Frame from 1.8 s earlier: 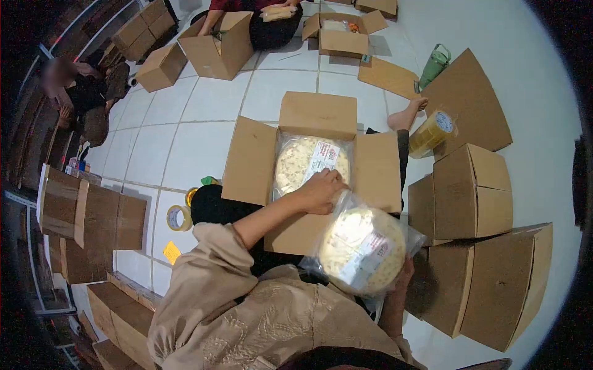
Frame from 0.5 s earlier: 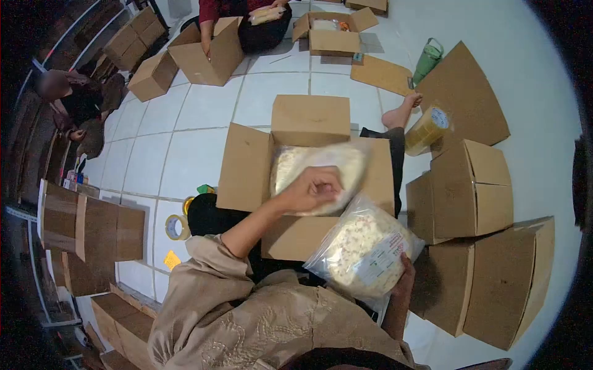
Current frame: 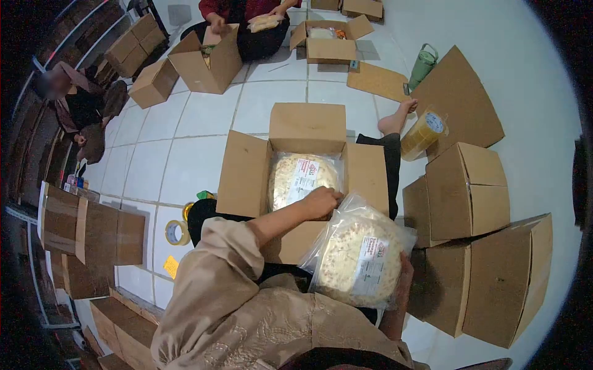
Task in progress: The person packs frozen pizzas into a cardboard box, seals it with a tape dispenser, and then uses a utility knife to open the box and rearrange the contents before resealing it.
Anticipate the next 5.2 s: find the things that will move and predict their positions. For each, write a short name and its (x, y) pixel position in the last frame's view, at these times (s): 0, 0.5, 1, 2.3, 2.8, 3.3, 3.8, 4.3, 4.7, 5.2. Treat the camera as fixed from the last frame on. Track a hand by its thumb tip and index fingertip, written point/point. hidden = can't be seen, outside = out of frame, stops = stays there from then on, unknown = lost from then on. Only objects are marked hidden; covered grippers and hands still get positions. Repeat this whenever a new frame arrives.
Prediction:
stack of wrapped frozen pizzas: (359, 257) (364, 261) (365, 255) (365, 261) (364, 269) (369, 265) stops
wrapped frozen pizza: (305, 182) (360, 211) (366, 256) hidden hidden hidden hidden hidden hidden hidden
wrapped frozen pizza: hidden (304, 186) (305, 182) (366, 265) (364, 273) hidden hidden hidden hidden hidden
wrapped frozen pizza: hidden hidden hidden (307, 192) (389, 202) (372, 268) stops
wrapped frozen pizza: hidden hidden hidden hidden (292, 196) (307, 191) (319, 207) hidden hidden hidden
wrapped frozen pizza: hidden hidden hidden hidden hidden hidden (311, 183) (305, 190) (310, 194) (321, 195)
left hand: (329, 209)/(334, 206) (356, 244)/(356, 242) (331, 211)/(334, 207) (308, 189)/(305, 164) (381, 190)/(403, 149) (311, 182)/(295, 158) (297, 217)/(298, 201) (304, 188)/(293, 178) (305, 192)/(291, 168) (360, 236)/(347, 213)
right hand: (405, 253)/(390, 247) (412, 258)/(397, 248) (409, 259)/(397, 252) (413, 264)/(405, 258) (418, 263)/(408, 253) (421, 270)/(406, 258) (421, 267)/(402, 254) (420, 268)/(404, 256) (416, 267)/(403, 255) (414, 264)/(403, 256)

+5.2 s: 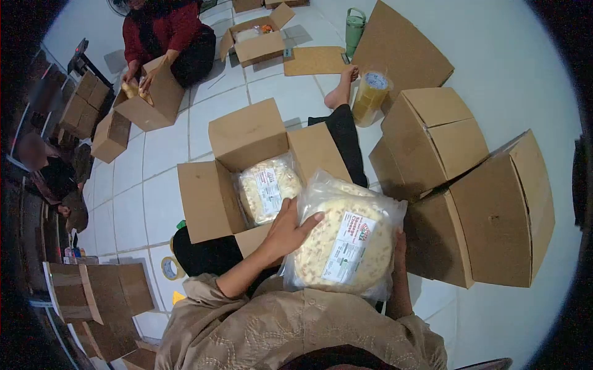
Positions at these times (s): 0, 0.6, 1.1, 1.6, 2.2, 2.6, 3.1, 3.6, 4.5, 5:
stack of wrapped frozen pizzas: (346, 242) (347, 241) (353, 237) (339, 236) (341, 238) (338, 238) (334, 230) (339, 225) (253, 177) (257, 182)
wrapped frozen pizza: (346, 246) (347, 247) (293, 214) (266, 179) (272, 184) (272, 184) (272, 184) hidden hidden hidden
wrapped frozen pizza: hidden hidden (354, 235) (340, 239) (342, 242) (338, 243) (320, 232) (254, 183) hidden hidden
left hand: (321, 217)/(304, 199) (322, 230)/(308, 203) (269, 204)/(260, 175) (242, 171)/(244, 168) (322, 232)/(307, 202) (311, 239)/(291, 219) (297, 226)/(282, 207) (233, 174)/(210, 160) (235, 182)/(213, 172) (234, 174)/(213, 159)
right hand: (395, 227)/(383, 222) (404, 220)/(387, 211) (409, 227)/(392, 205) (406, 222)/(390, 204) (388, 229)/(383, 219) (380, 228)/(381, 211) (355, 225)/(372, 199) (370, 229)/(371, 218) (269, 158)/(276, 135) (275, 164)/(278, 144)

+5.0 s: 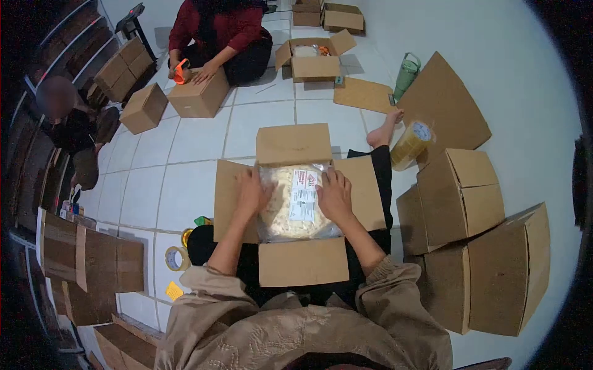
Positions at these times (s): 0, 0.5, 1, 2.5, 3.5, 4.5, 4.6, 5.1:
cardboard box of pizzas: (298, 203) (299, 214) (296, 211) (295, 188) stops
stack of wrapped frozen pizzas: (295, 202) (297, 216) (297, 216) hidden hidden hidden hidden hidden
green and yellow tape dispenser: (194, 228) (194, 228) (194, 228) (199, 223) (260, 189) (280, 192) (283, 190) (303, 174)
left hand: (274, 188)/(256, 168) (259, 192)/(260, 184) (273, 273)/(303, 255) (201, 228)/(195, 232) (250, 183)/(250, 188) (273, 188)/(263, 199) (277, 185)/(266, 195) (302, 167)/(284, 176)
right hand: (318, 189)/(325, 171) (326, 188)/(321, 179) (319, 203)/(320, 188) (289, 183)/(294, 161) (283, 184)/(283, 180) (293, 174)/(291, 180) (304, 165)/(304, 169) (322, 160)/(322, 166)

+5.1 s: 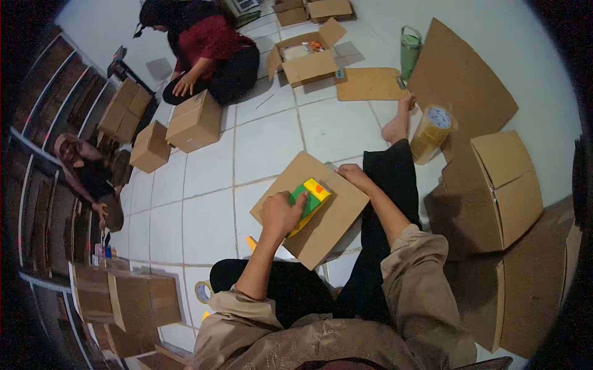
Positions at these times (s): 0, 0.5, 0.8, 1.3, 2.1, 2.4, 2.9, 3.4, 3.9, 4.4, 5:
cardboard box of pizzas: (309, 210) (309, 210) (309, 210) (309, 210) (309, 210) (309, 210) (293, 192) (197, 187) (160, 233) (139, 212) (134, 216)
green and yellow tape dispenser: (306, 203) (304, 200) (298, 210) (237, 283) (201, 235) (206, 249) (206, 254) stops
left hand: (305, 194)/(289, 205) (305, 195)/(291, 205) (302, 202)/(287, 211) (242, 274)/(228, 279) (204, 237)/(198, 242) (213, 257)/(207, 255) (314, 228)/(304, 194) (210, 207)/(194, 179) (177, 247)/(159, 232) (143, 214)/(131, 205) (240, 213)/(236, 201)
right hand: (333, 172)/(335, 179) (324, 181)/(316, 167) (322, 180)/(316, 163) (321, 179)/(316, 162) (303, 264)/(298, 253) (328, 268)/(321, 254) (328, 180)/(340, 159) (331, 215)/(337, 190) (305, 242)/(310, 212) (305, 242)/(313, 213) (310, 240)/(319, 211)

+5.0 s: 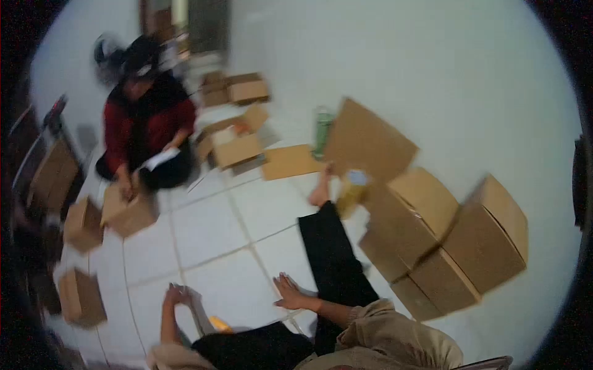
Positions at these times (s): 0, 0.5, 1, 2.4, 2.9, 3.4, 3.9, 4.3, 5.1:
yellow utility knife: (220, 324) (220, 324) (220, 324) (200, 296) (226, 286) (239, 299) (236, 296) (242, 288) (228, 288)
taped cardboard box: (485, 236) (485, 236) (456, 261) (260, 271) stops
left hand: (189, 298)/(181, 286) (471, 191)/(464, 181) (443, 270)/(437, 252) (200, 293)/(179, 277) (225, 284)/(208, 270) (242, 300)/(244, 297) (245, 294)/(237, 293) (244, 296)/(242, 289) (233, 288)/(227, 287)
right hand: (275, 304)/(274, 278) (544, 264)/(547, 256) (467, 273)/(461, 266) (252, 259)/(251, 243) (241, 282)/(242, 287) (245, 287)/(247, 288) (246, 283)/(248, 284) (251, 274)/(256, 277) (264, 240)/(260, 232)

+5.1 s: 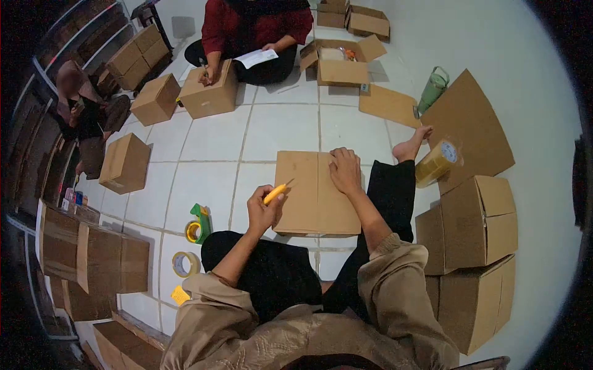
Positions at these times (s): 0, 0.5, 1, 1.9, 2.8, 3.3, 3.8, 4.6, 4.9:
yellow utility knife: (275, 193) (294, 194) (328, 172) (317, 192) (327, 205) (301, 298) (314, 279) (258, 210) (261, 226)
taped cardboard box: (318, 193) (322, 229) stops
left hand: (280, 196)/(275, 192) (299, 200)/(291, 195) (325, 180)/(325, 175) (320, 197)/(310, 193) (328, 205)/(312, 205) (307, 303)/(299, 297) (304, 289)/(310, 279) (258, 213)/(250, 204) (311, 215)/(292, 188)
right hand: (334, 163)/(334, 154) (345, 190)/(347, 185) (346, 183)/(347, 185) (341, 188)/(349, 190) (342, 187)/(348, 189) (342, 187)/(349, 188) (341, 188)/(347, 188) (330, 194)/(343, 190) (332, 190)/(338, 184)

